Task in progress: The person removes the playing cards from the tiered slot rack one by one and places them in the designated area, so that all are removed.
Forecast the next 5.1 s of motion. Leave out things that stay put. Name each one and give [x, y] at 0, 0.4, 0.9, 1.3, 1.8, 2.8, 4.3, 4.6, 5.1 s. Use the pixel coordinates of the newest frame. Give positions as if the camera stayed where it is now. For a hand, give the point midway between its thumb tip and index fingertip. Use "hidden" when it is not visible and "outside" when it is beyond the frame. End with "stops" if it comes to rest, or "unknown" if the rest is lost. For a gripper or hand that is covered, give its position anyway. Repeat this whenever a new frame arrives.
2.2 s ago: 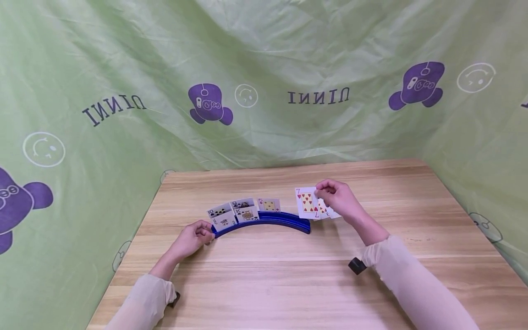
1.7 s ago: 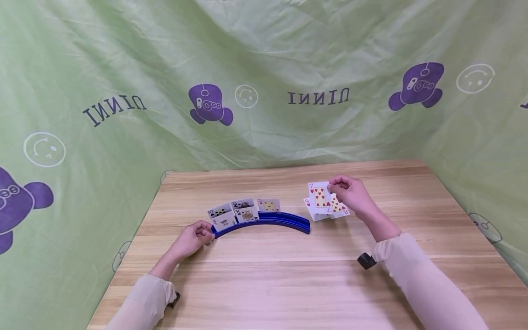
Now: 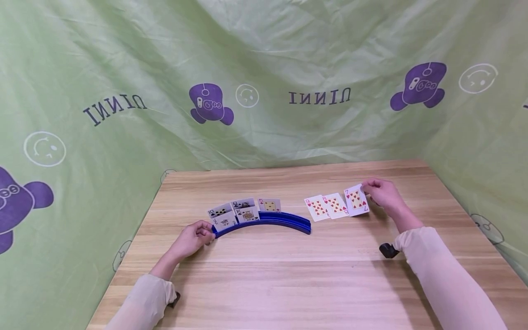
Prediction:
right hand: [364, 187] [367, 189] [371, 192] [369, 192] [362, 190] [346, 192] [301, 201] [297, 202] [288, 202]

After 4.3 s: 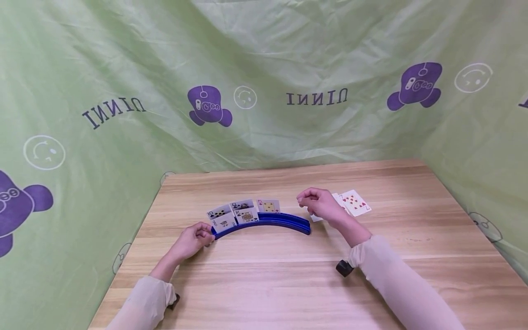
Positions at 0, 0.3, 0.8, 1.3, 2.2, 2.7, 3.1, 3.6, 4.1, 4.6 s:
five of diamonds playing card: [268, 206] [268, 206] [268, 206] [268, 206] [269, 205] [275, 203] [284, 202] [298, 199] [312, 195] [324, 193]
right hand: [300, 201] [296, 202] [287, 202] [280, 203] [278, 202] [285, 196] [294, 194] [308, 190] [321, 185] [334, 182]

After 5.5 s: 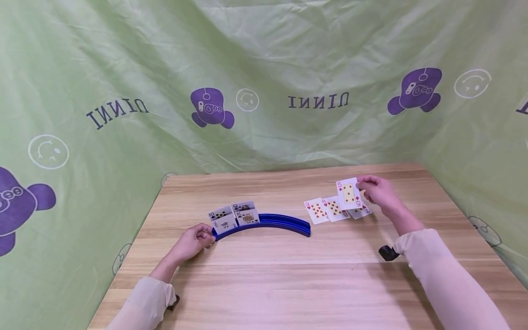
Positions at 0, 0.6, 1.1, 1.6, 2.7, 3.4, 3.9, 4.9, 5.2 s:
five of diamonds playing card: [349, 193] [363, 197] [371, 199] [378, 202] stops
right hand: [359, 184] [373, 186] [381, 188] [388, 192] [383, 190] [369, 188] [358, 188] [328, 198] [318, 200]

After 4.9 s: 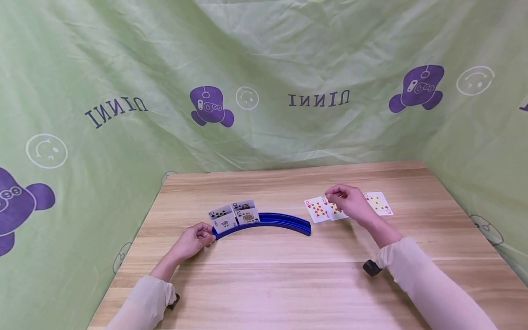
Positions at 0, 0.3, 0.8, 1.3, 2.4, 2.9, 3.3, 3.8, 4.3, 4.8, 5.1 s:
king of spades playing card: [248, 216] [248, 216] [248, 216] [248, 216] [248, 216] [248, 216] [248, 216] [248, 217] [247, 216] [256, 217] [261, 217]
right hand: [328, 197] [318, 199] [302, 204] [289, 208] [272, 212] [265, 214] [261, 214] [256, 215] [255, 212] [261, 209] [265, 209]

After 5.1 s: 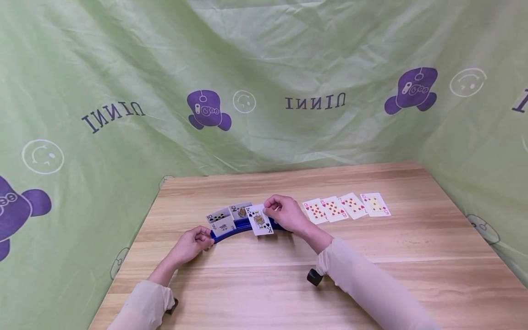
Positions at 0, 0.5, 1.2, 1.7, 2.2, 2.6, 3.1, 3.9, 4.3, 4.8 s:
king of spades playing card: [259, 220] [269, 219] [283, 217] [300, 216] [310, 218] [322, 221] [324, 233] [324, 241] stops
right hand: [264, 211] [274, 210] [291, 207] [307, 205] [319, 206] [331, 210] [331, 221] [336, 230] [331, 228] [321, 223]

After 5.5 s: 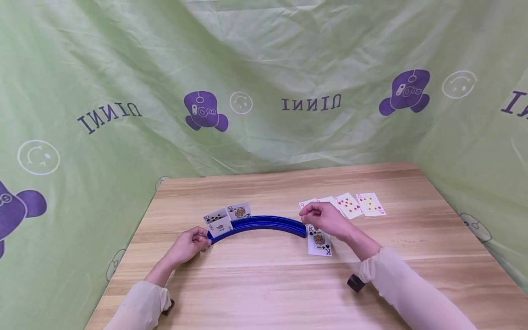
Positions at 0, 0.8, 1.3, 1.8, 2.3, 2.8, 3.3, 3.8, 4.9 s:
right hand: [303, 219] [285, 212] [277, 210] [269, 210] [261, 210] [255, 210] [252, 210] [250, 210] [254, 203]

